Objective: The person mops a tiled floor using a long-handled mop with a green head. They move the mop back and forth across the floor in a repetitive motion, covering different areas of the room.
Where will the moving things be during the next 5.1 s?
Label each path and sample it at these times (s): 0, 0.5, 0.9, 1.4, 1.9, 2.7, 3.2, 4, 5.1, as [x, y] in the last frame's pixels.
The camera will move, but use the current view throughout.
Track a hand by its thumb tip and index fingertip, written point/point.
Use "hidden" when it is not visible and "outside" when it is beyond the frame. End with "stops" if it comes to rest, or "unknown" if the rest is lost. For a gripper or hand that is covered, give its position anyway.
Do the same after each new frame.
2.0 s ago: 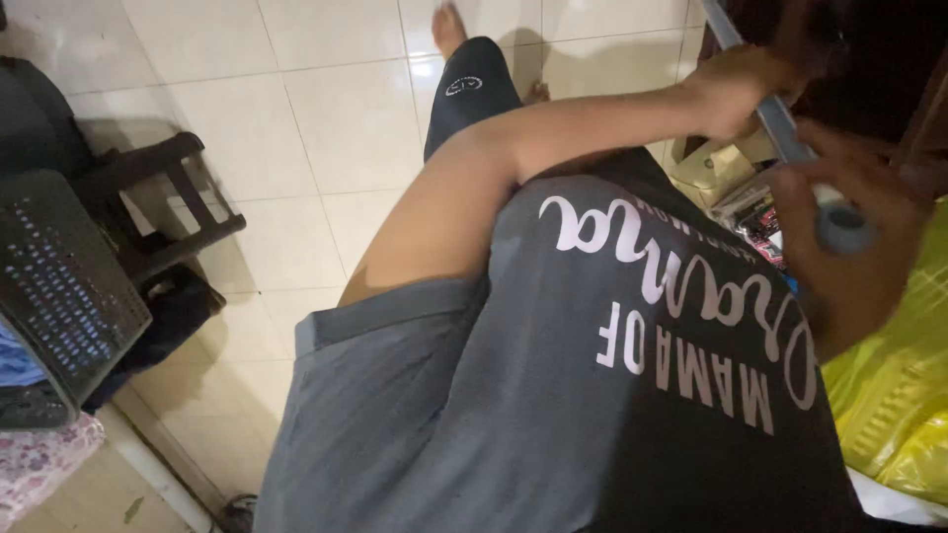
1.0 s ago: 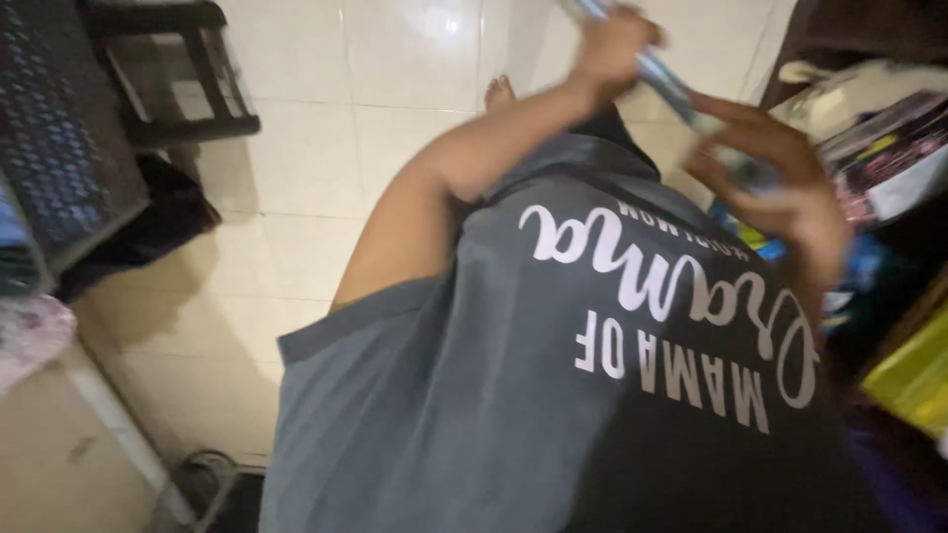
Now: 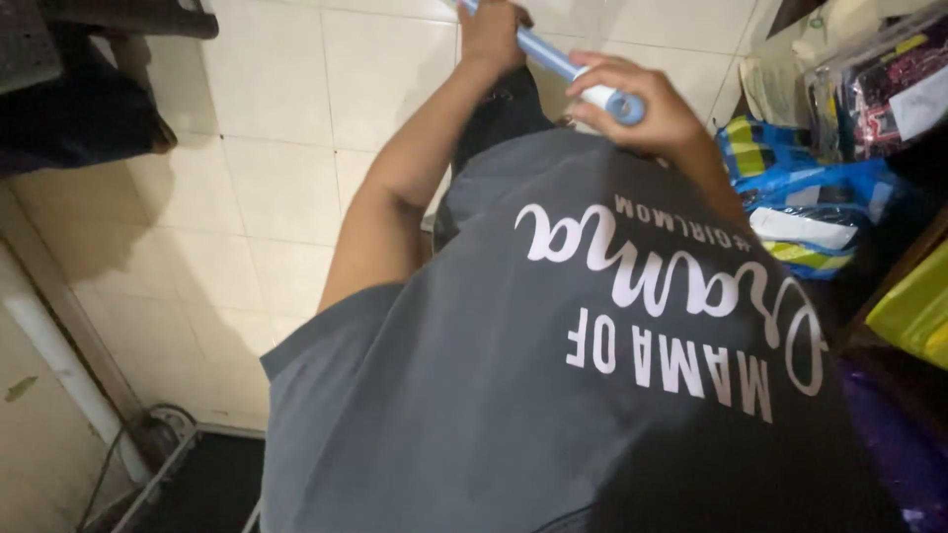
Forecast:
mop with blue handle and green head: [526, 40] [746, 176] [727, 157] [429, 30] outside outside outside outside hidden
left hand: [519, 48]/[530, 26] [777, 229]/[814, 237] [751, 201]/[773, 207] [526, 70]/outside [714, 77]/[728, 74] outside outside outside unknown
right hand: [573, 114]/[567, 94] [870, 364]/[862, 341] [808, 338]/[802, 324] [557, 95]/[553, 95] [669, 112]/[668, 83] outside outside outside unknown

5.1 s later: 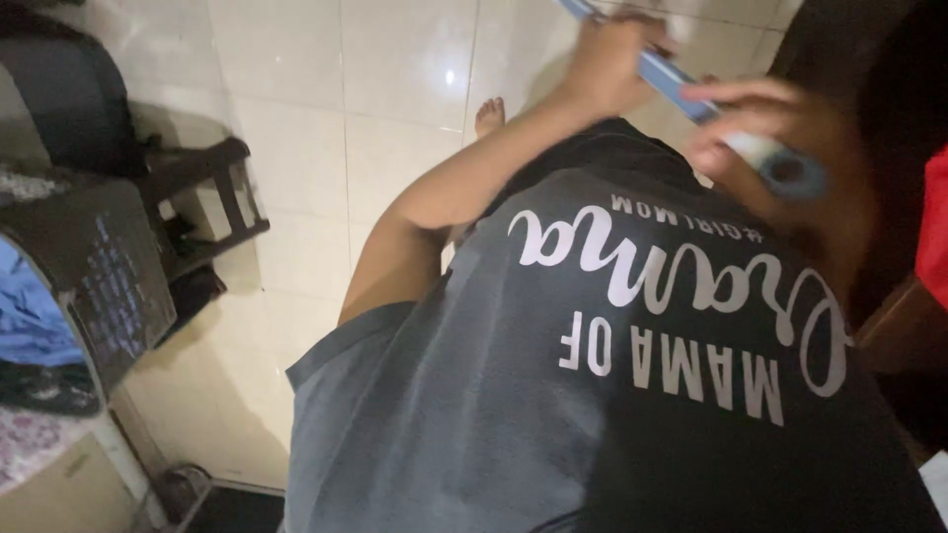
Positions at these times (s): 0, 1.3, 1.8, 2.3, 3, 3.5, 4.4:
mop with blue handle and green head: [637, 56] [606, 220] [505, 220] [649, 374] [449, 372] [437, 372] [548, 496]
left hand: [665, 68]/[668, 65] [639, 229]/[628, 231] [518, 210]/[534, 174] [661, 370]/[685, 369] [473, 334]/[482, 342] [457, 332]/[469, 324] [568, 473]/[574, 473]
right hand: [703, 152]/[690, 149] [589, 327]/[594, 323] [545, 316]/[542, 307] [648, 501]/[651, 484] [460, 477]/[455, 469] [437, 471]/[434, 461] outside

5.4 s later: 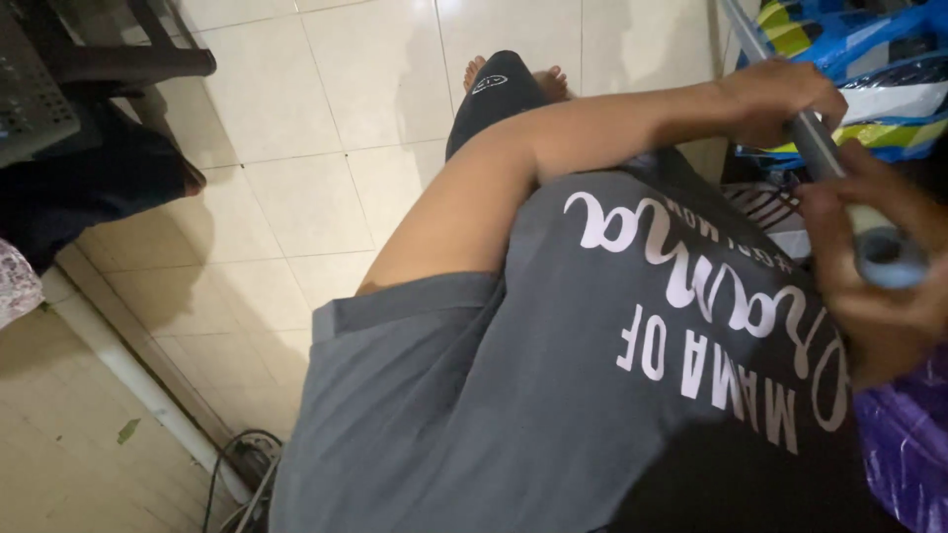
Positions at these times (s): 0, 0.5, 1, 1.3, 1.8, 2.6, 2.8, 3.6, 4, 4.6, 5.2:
mop with blue handle and green head: [773, 74] outside outside outside outside hidden hidden hidden hidden hidden hidden
left hand: [806, 127]/[820, 135] outside outside outside outside outside outside unknown
right hand: [819, 193]/[810, 195] [660, 9]/[661, 9] outside outside unknown

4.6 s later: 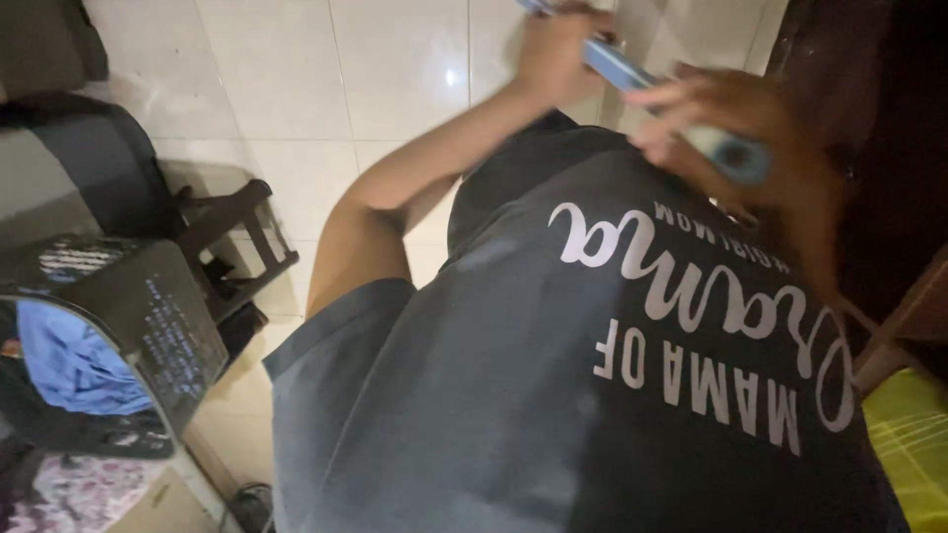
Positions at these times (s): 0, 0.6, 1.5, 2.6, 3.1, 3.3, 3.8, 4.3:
mop with blue handle and green head: [592, 52] [719, 219] [552, 273] [586, 421] [556, 397] [640, 425] [639, 507] [533, 444]
left hand: [601, 64]/[608, 49] [739, 206]/[756, 186] [566, 238]/[557, 216] [613, 396]/[617, 402] [551, 349]/[558, 337] [647, 418]/[656, 415] [665, 489]/[667, 490] [545, 399]/[550, 382]
right hand: [657, 150]/[652, 137] [755, 344]/[754, 336] [573, 373]/[575, 366] outside [579, 486]/[575, 480] [685, 487]/[681, 482] outside outside/[571, 532]

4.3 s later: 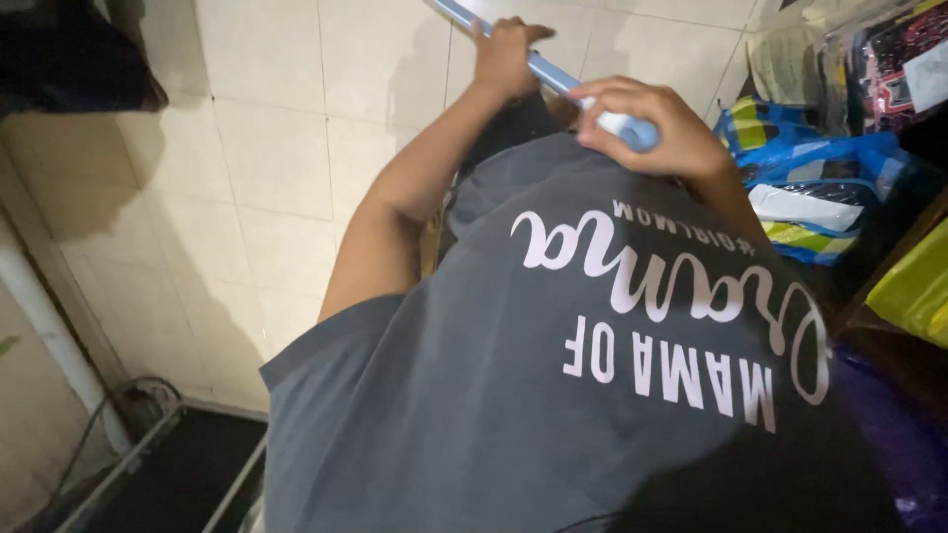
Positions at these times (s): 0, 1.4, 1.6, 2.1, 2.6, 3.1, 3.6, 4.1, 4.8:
mop with blue handle and green head: [518, 56] outside outside outside outside hidden hidden hidden hidden
left hand: [545, 71]/[557, 35] outside outside outside outside outside outside outside outside
right hand: [585, 143]/[585, 136] outside outside outside unknown

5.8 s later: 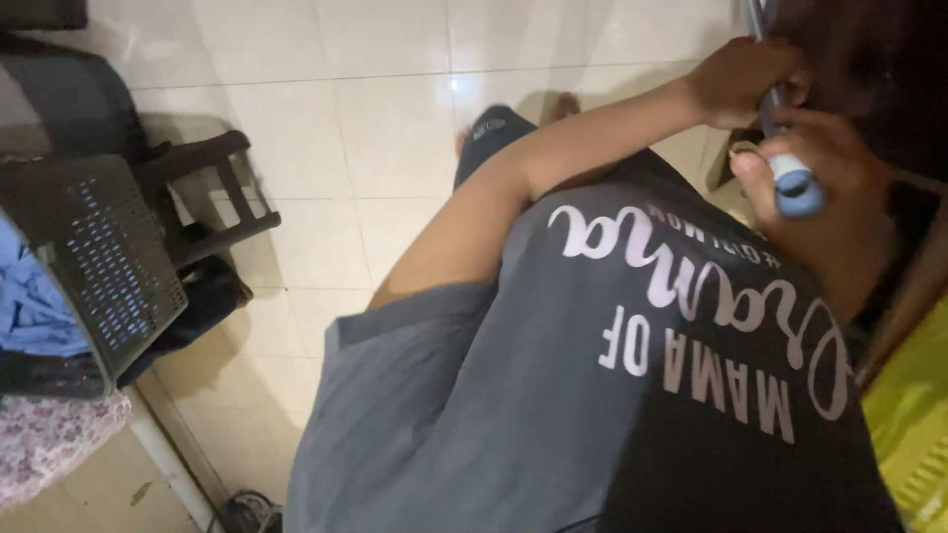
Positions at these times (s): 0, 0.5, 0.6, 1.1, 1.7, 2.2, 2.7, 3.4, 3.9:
mop with blue handle and green head: [766, 67] [495, 138] [453, 149] [556, 287] [633, 362] [522, 348] [643, 437] [416, 427] [532, 438]
left hand: [778, 106]/[790, 103] [534, 128]/[518, 98] [497, 136]/[486, 111] [606, 283]/[616, 284] [661, 351]/[671, 349] [534, 313]/[540, 291] [675, 459]/[691, 466] [471, 395]/[466, 368] [587, 418]/[609, 419]
right hand: [742, 157]/[754, 158] [492, 229]/[495, 221] [460, 234]/[465, 227] [557, 423]/[559, 409] [628, 482]/[637, 478] [559, 438]/[560, 433] outside [463, 513]/[464, 509] outside

